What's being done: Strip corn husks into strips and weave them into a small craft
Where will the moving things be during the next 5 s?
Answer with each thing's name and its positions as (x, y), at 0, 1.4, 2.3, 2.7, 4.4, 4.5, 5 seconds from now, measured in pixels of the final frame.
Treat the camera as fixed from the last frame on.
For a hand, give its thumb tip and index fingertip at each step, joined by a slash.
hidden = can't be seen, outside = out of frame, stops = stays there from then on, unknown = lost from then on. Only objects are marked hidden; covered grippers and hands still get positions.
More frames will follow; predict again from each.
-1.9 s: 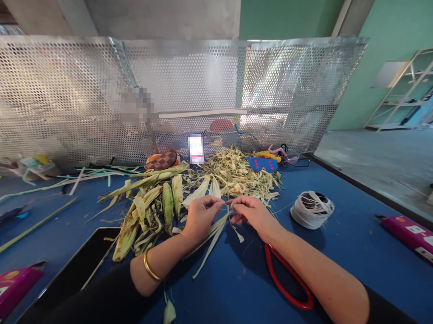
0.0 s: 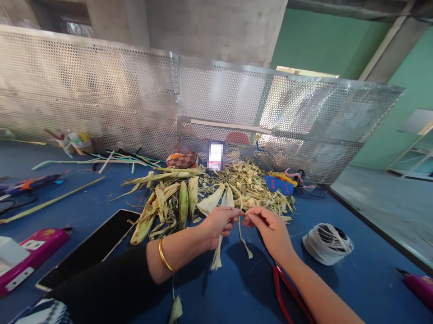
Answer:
bunch of pale corn husk strips: (238, 215) (235, 201) (230, 201) stops
scissors with red and yellow handles: (277, 273) (306, 287) (278, 271) (277, 270) (281, 258) (279, 258) (286, 255)
left hand: (246, 210)/(242, 217) (243, 204)/(238, 207) (239, 205)/(238, 206) (240, 206)/(238, 206) (240, 203)/(233, 206) (239, 199)/(232, 208) (241, 193)/(238, 214)
right hand: (248, 214)/(246, 217) (301, 304)/(288, 276) (287, 255)/(247, 262) (283, 255)/(243, 261) (287, 264)/(281, 247) (290, 265)/(282, 252) (221, 174)/(223, 172)

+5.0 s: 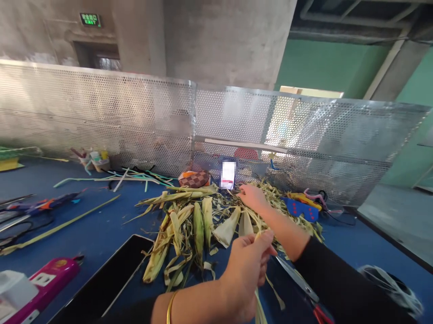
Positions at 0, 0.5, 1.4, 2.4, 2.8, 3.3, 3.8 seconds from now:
bunch of pale corn husk strips: (261, 238) (258, 233) (290, 285) (286, 276) (288, 285) (272, 277) (270, 276)
left hand: (273, 227)/(271, 253) (269, 232)/(271, 243) (306, 284)/(309, 308) (281, 265)/(279, 276) (280, 257)/(285, 257) (266, 250)/(271, 251) (271, 265)/(280, 268)
right hand: (238, 195)/(240, 193) (231, 198)/(228, 194) (293, 252)/(298, 270) (285, 260)/(282, 267) (281, 271)/(279, 282) (282, 267)/(272, 280) (279, 280)/(273, 268)

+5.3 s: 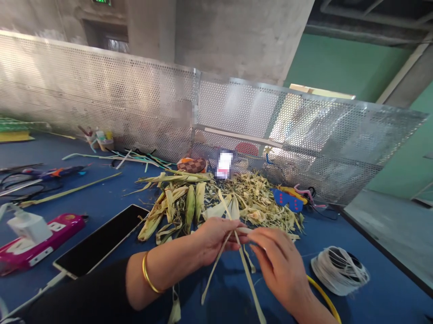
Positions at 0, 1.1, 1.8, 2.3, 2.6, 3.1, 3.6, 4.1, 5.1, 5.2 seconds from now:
bunch of pale corn husk strips: (236, 235) (234, 233) (238, 226) (234, 229) (233, 232) (249, 255) (236, 227) (235, 227) (238, 225) (237, 224)
left hand: (244, 223)/(247, 230) (241, 223)/(243, 228) (238, 219)/(247, 225) (239, 222)/(246, 229) (241, 226)/(247, 231) (267, 270)/(266, 288) (240, 227)/(250, 231) (239, 225)/(248, 230) (236, 216)/(246, 224) (233, 214)/(244, 221)
right hand: (255, 247)/(247, 236) (242, 254)/(250, 272) (253, 250)/(253, 264) (250, 250)/(250, 265) (249, 249)/(248, 259) (244, 236)/(242, 252) (249, 259)/(239, 257) (244, 263)/(229, 250) (252, 235)/(248, 243) (255, 237)/(248, 236)

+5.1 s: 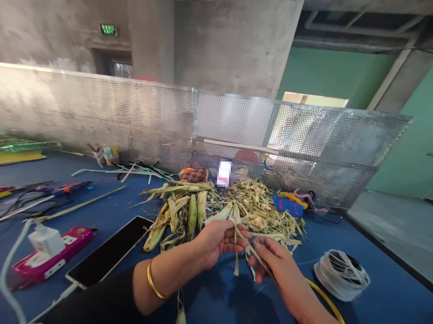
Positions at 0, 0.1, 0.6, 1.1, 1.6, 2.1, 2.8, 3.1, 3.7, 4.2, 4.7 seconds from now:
bunch of pale corn husk strips: (238, 231) (237, 231) (241, 246) (246, 252) (252, 256) (254, 253) (254, 247) (251, 243) (243, 235) (248, 237) (249, 241)
left hand: (235, 222)/(246, 230) (233, 221)/(243, 227) (246, 230)/(249, 246) (252, 236)/(253, 251) (266, 253)/(263, 272) (261, 248)/(255, 262) (266, 251)/(259, 258) (258, 249)/(254, 250) (246, 231)/(244, 238) (252, 241)/(249, 242) (250, 244)/(249, 242)
right hand: (251, 240)/(248, 249) (253, 242)/(248, 242) (247, 264)/(239, 250) (254, 257)/(246, 260) (257, 241)/(262, 257) (258, 238)/(264, 255) (256, 240)/(263, 255) (256, 239)/(256, 249) (256, 249)/(247, 248) (260, 239)/(264, 256) (255, 247)/(260, 263)

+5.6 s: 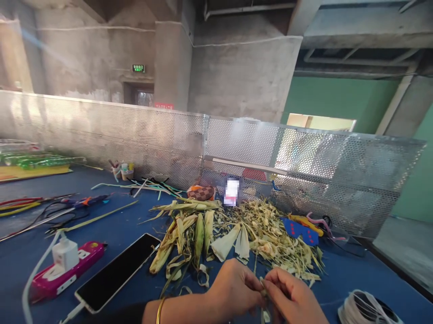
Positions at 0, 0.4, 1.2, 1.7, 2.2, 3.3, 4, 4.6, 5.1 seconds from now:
bunch of pale corn husk strips: (263, 289) (266, 305) (282, 323) (272, 303) (260, 279) (252, 267) (252, 260) (254, 265) (254, 265)
left hand: (262, 303)/(272, 311) (263, 318)/(271, 322) outside outside (272, 277)/(261, 284) (262, 269)/(258, 270) (259, 266)/(259, 265) (258, 270)/(261, 271) (260, 266)/(261, 270)
right hand: (260, 280)/(266, 295) (264, 299)/(270, 307) (282, 259)/(284, 267) (285, 265)/(283, 263) (270, 275)/(271, 285) (264, 288)/(248, 278) (264, 288)/(249, 275) (263, 296)/(251, 289) (261, 313)/(246, 308)

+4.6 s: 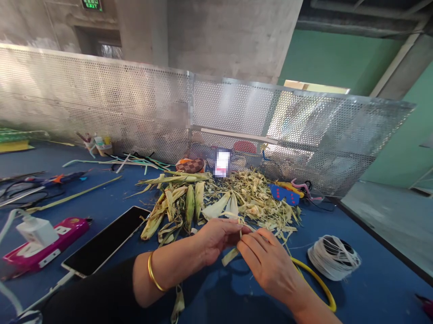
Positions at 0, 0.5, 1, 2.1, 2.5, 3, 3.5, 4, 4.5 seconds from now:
bunch of pale corn husk strips: (240, 226) (240, 226) (238, 226) (255, 252) (254, 250) (249, 236) (246, 234) (240, 228) (242, 233)
left hand: (244, 230)/(246, 231) (245, 227)/(247, 230) (246, 228)/(245, 227) (262, 251)/(261, 262) (262, 254)/(261, 259) (254, 233)/(250, 239) (250, 231)/(248, 238) (247, 227)/(245, 234) (250, 233)/(247, 234)
right hand: (247, 250)/(237, 246) (245, 264)/(232, 261) (245, 264)/(230, 258) (250, 232)/(253, 243) (253, 226)/(253, 236) (253, 235)/(260, 248) (261, 228)/(254, 228) (237, 256)/(227, 244) (240, 259)/(232, 252)

